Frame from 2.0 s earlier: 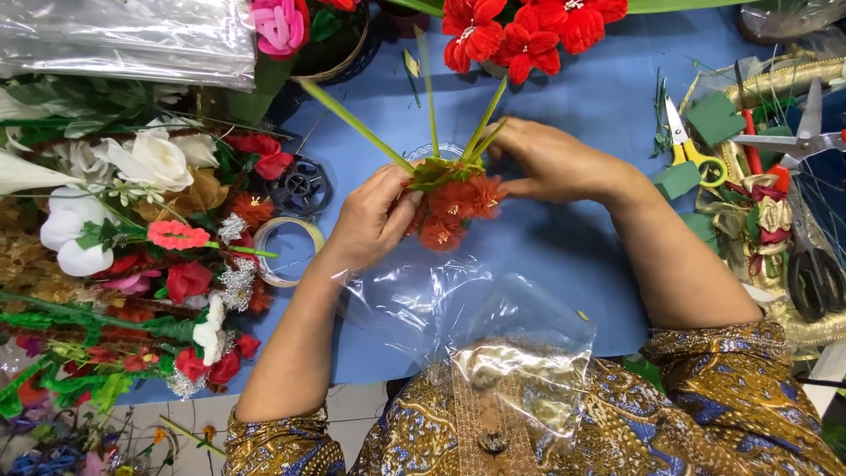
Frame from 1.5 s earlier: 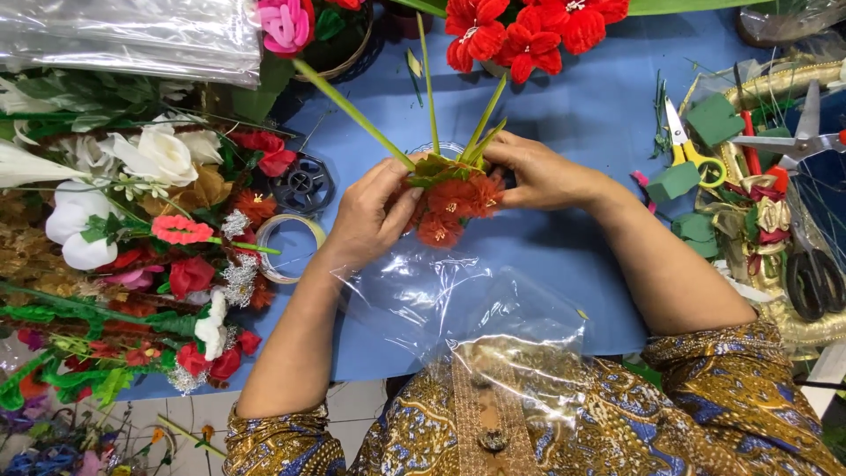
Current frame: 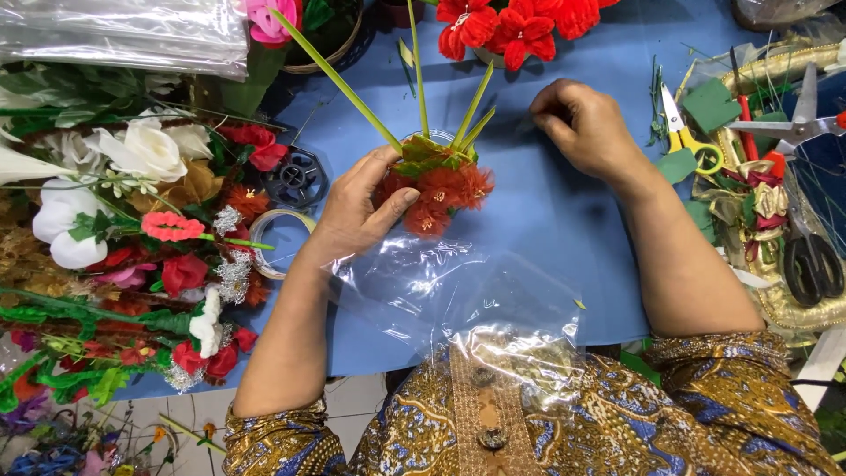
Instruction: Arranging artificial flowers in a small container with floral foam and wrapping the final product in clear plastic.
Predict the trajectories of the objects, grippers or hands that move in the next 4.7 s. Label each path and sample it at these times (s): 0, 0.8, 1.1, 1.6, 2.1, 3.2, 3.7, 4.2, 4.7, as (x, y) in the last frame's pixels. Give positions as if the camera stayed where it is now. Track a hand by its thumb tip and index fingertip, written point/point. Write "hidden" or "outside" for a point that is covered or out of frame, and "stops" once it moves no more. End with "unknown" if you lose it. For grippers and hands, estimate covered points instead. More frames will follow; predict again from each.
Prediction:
right hand: (544, 120)/(536, 112) (548, 111)/(543, 108) (554, 116)/(545, 112) (543, 114)/(544, 115) (544, 105)/(535, 107) (554, 98)/(557, 86) (606, 81)/(624, 82) (779, 6)/(794, 25) outside

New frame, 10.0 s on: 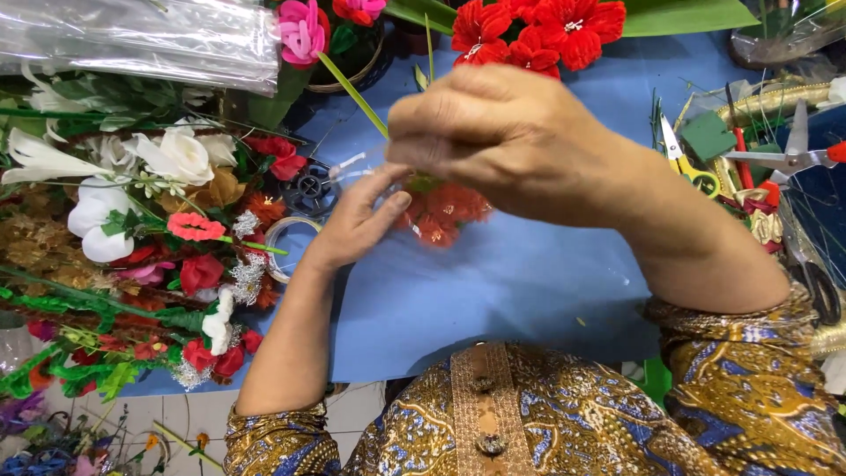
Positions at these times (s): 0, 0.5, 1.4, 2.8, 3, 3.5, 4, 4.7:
clear plastic wrapping sheet: (410, 192) (432, 180) (437, 150) (447, 134) (445, 132) (446, 141) (444, 139) (424, 129)
left hand: (405, 196)/(419, 170) (403, 191)/(420, 173) (408, 201)/(416, 163) (402, 179)/(415, 96) (396, 216)/(418, 103) (370, 177)/(414, 110) (319, 116)/(425, 57) (329, 166)/(408, 65)
right hand: (410, 157)/(399, 148) (410, 100)/(422, 117) (482, 93)/(456, 85) (569, 41)/(524, 16) (591, 45)/(544, 71) (523, 61)/(467, 65) (524, 41)/(456, 61) (496, 26)/(434, 29)

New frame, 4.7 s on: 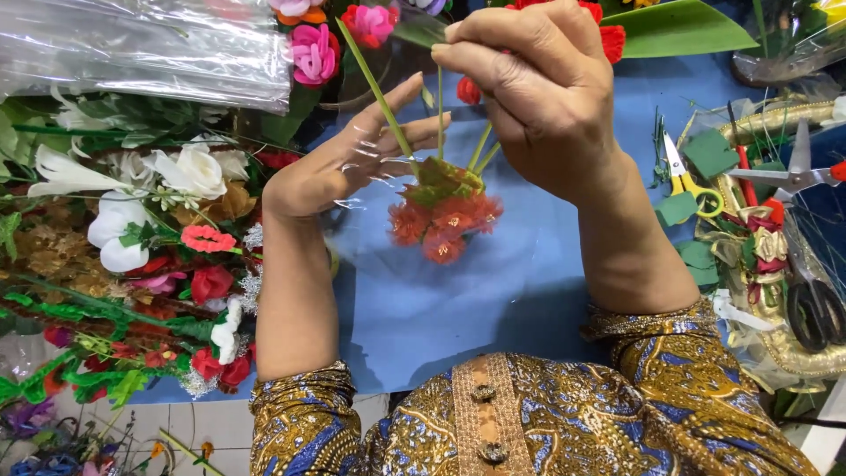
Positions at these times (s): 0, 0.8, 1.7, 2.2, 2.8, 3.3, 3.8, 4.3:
clear plastic wrapping sheet: (430, 145) (434, 149) (446, 149) (447, 146) (447, 145) (449, 144) (444, 146) (440, 140)
left hand: (339, 180)/(415, 85) (364, 143)/(414, 78) (359, 133)/(420, 89) (360, 134)/(431, 101) (378, 151)/(425, 96) (352, 149)/(416, 98) (352, 146)/(416, 94) (348, 144)/(415, 91)
right hand: (497, 50)/(439, 53) (502, 162)/(479, 150) (514, 108)/(540, 24) (506, 53)/(510, 59) (540, 14)/(562, 68) (550, 23)/(557, 57) (510, 27)/(521, 62) (530, 102)/(538, 95)

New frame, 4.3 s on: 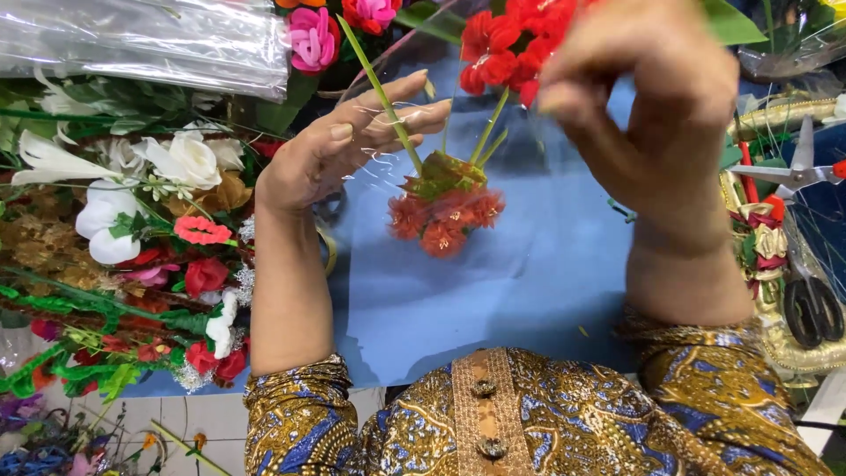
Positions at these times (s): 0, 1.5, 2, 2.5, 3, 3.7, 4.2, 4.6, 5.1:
clear plastic wrapping sheet: (447, 132) (450, 125) (454, 116) (453, 118) (447, 125) stops
left hand: (351, 135)/(420, 80) (324, 121)/(416, 88) (329, 113)/(416, 84) (329, 113)/(418, 85) (329, 121)/(415, 93) (333, 124)/(415, 97) (338, 124)/(417, 100) (312, 104)/(381, 70) (324, 97)/(384, 50)
right hand: (544, 94)/(551, 87) (485, 285)/(460, 264) (487, 275)/(463, 259) (523, 254)/(522, 255) (505, 214)/(491, 154) (469, 243)/(452, 158) (464, 244)/(458, 153) (466, 246)/(460, 154) (487, 221)/(472, 149)

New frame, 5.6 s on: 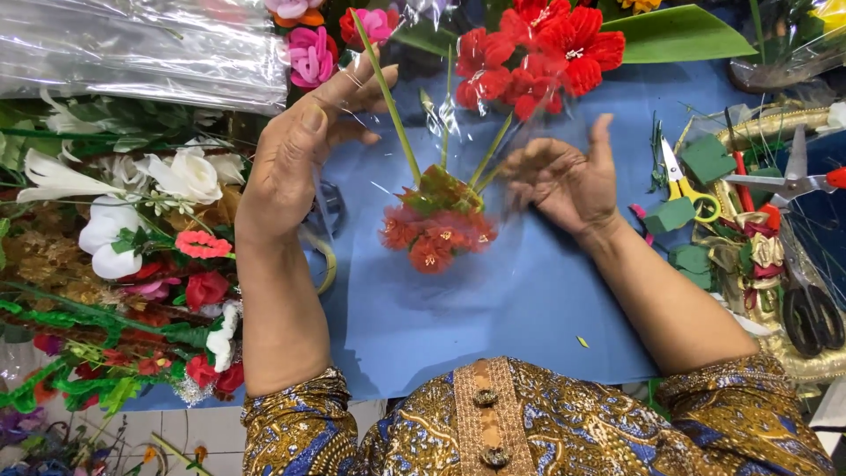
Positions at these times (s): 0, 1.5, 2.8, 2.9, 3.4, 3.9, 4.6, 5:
clear plastic wrapping sheet: (443, 143) (451, 144) (468, 137) (466, 140) (464, 137) (466, 132) (469, 131) (459, 134)
left hand: (316, 119)/(364, 65) (322, 144)/(376, 81) (324, 154)/(348, 79) (321, 148)/(340, 79) (301, 126)/(340, 94) (317, 123)/(341, 81) (327, 130)/(339, 86) (300, 140)/(325, 77)
right hand: (601, 120)/(532, 156) (496, 211)/(478, 190) (610, 90)/(614, 86) (610, 87)/(613, 81) (627, 77)/(630, 70) (632, 74)/(635, 66) (649, 25)/(652, 26) (642, 45)/(632, 55)

